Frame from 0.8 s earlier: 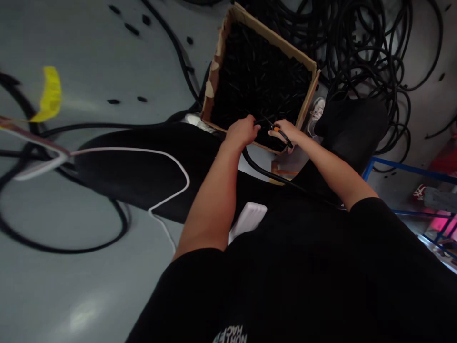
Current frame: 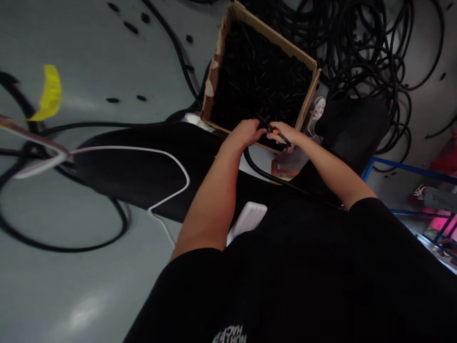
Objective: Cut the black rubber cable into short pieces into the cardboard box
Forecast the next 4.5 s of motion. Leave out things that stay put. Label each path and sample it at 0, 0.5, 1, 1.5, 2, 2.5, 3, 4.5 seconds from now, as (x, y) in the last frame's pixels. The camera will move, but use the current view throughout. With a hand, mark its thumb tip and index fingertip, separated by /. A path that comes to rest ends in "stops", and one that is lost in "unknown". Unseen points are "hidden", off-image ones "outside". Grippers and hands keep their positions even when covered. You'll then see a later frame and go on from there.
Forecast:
long black rubber cable: (249, 159) (255, 152) (255, 153) (259, 150) (258, 151) (255, 153) (260, 151) (254, 154)
left hand: (263, 130)/(261, 129) (260, 125)/(255, 120) (261, 128)/(257, 121) (263, 130)/(258, 122) (259, 126)/(254, 126) (261, 128)/(261, 124) (261, 129)/(259, 127) (259, 129)/(255, 126)
right hand: (267, 135)/(269, 134) (268, 128)/(276, 130) (268, 134)/(269, 131) (271, 128)/(276, 127) (272, 129)/(277, 128) (263, 134)/(270, 131) (267, 123)/(274, 128) (271, 134)/(273, 133)

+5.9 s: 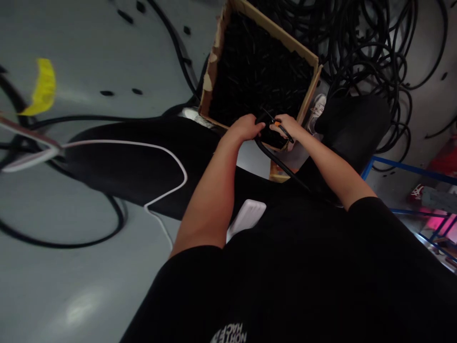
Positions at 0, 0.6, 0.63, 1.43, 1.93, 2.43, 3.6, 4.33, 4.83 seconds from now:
orange and black scissors: (277, 123) (276, 123) (276, 121) (275, 111) (281, 113) (316, 115) hidden (283, 123) (285, 124)
long black rubber cable: (256, 149) (260, 143) (260, 142) (257, 112) (260, 107) (265, 110) (251, 155) (251, 153) (253, 151)
right hand: (270, 126)/(274, 129) (260, 126)/(269, 127) (258, 123)/(267, 125) (247, 106)/(249, 100) (252, 117)/(259, 122) (291, 119)/(300, 108) unknown

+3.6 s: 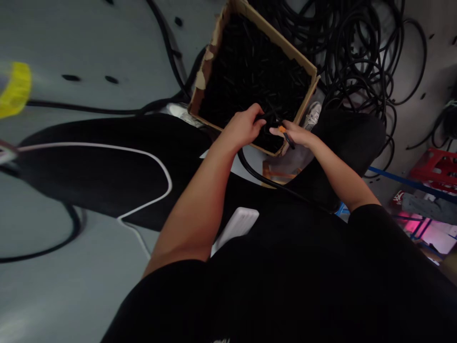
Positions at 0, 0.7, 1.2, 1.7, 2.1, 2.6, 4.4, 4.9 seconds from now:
left hand: (263, 124)/(265, 116) (256, 113)/(250, 110) (261, 117)/(260, 123) (262, 118)/(264, 122) (264, 116)/(264, 121) (260, 115)/(257, 116) (258, 119)/(261, 118) (260, 121)/(262, 118)

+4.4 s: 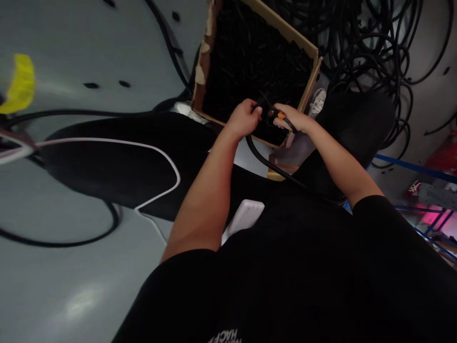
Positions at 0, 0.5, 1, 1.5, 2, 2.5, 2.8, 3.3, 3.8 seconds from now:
left hand: (261, 110)/(264, 110) (262, 112)/(265, 109) (258, 114)/(257, 112) (264, 116)/(261, 112) (260, 119)/(256, 116) (262, 116)/(264, 118) (264, 118)/(264, 120) (262, 118)/(261, 120) (268, 121)/(267, 123)
right hand: (276, 122)/(273, 117) (274, 119)/(275, 119) (276, 122)/(279, 119) (274, 120)/(274, 118) (275, 127)/(279, 126) (269, 124)/(270, 121) stops

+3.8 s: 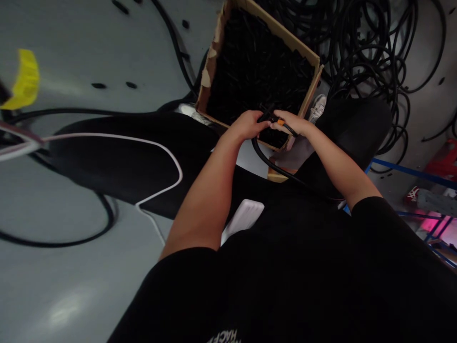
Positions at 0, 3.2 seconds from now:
orange and black scissors: (280, 121) (337, 187)
left hand: (269, 125)/(268, 126) (273, 197)/(270, 196)
right hand: (270, 125)/(275, 123) (329, 194)/(320, 173)

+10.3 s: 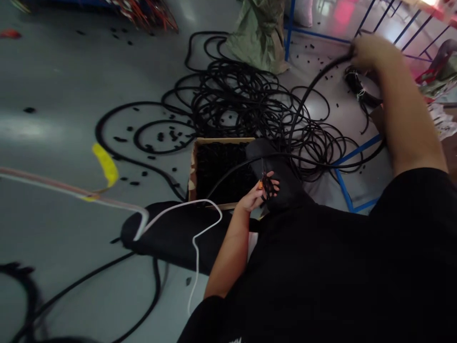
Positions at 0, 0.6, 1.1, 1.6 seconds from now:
orange and black scissors: (265, 184) (272, 197) (250, 179) (243, 192)
long black rubber cable: (339, 61) (284, 156) (265, 158) (233, 176)
left hand: (263, 192)/(273, 174) (269, 216)/(283, 193) (257, 188)/(256, 170) (243, 190)/(233, 183)
right hand: (345, 61)/(352, 68) (280, 164)/(279, 162) (268, 169)/(271, 171) (245, 192)/(246, 194)

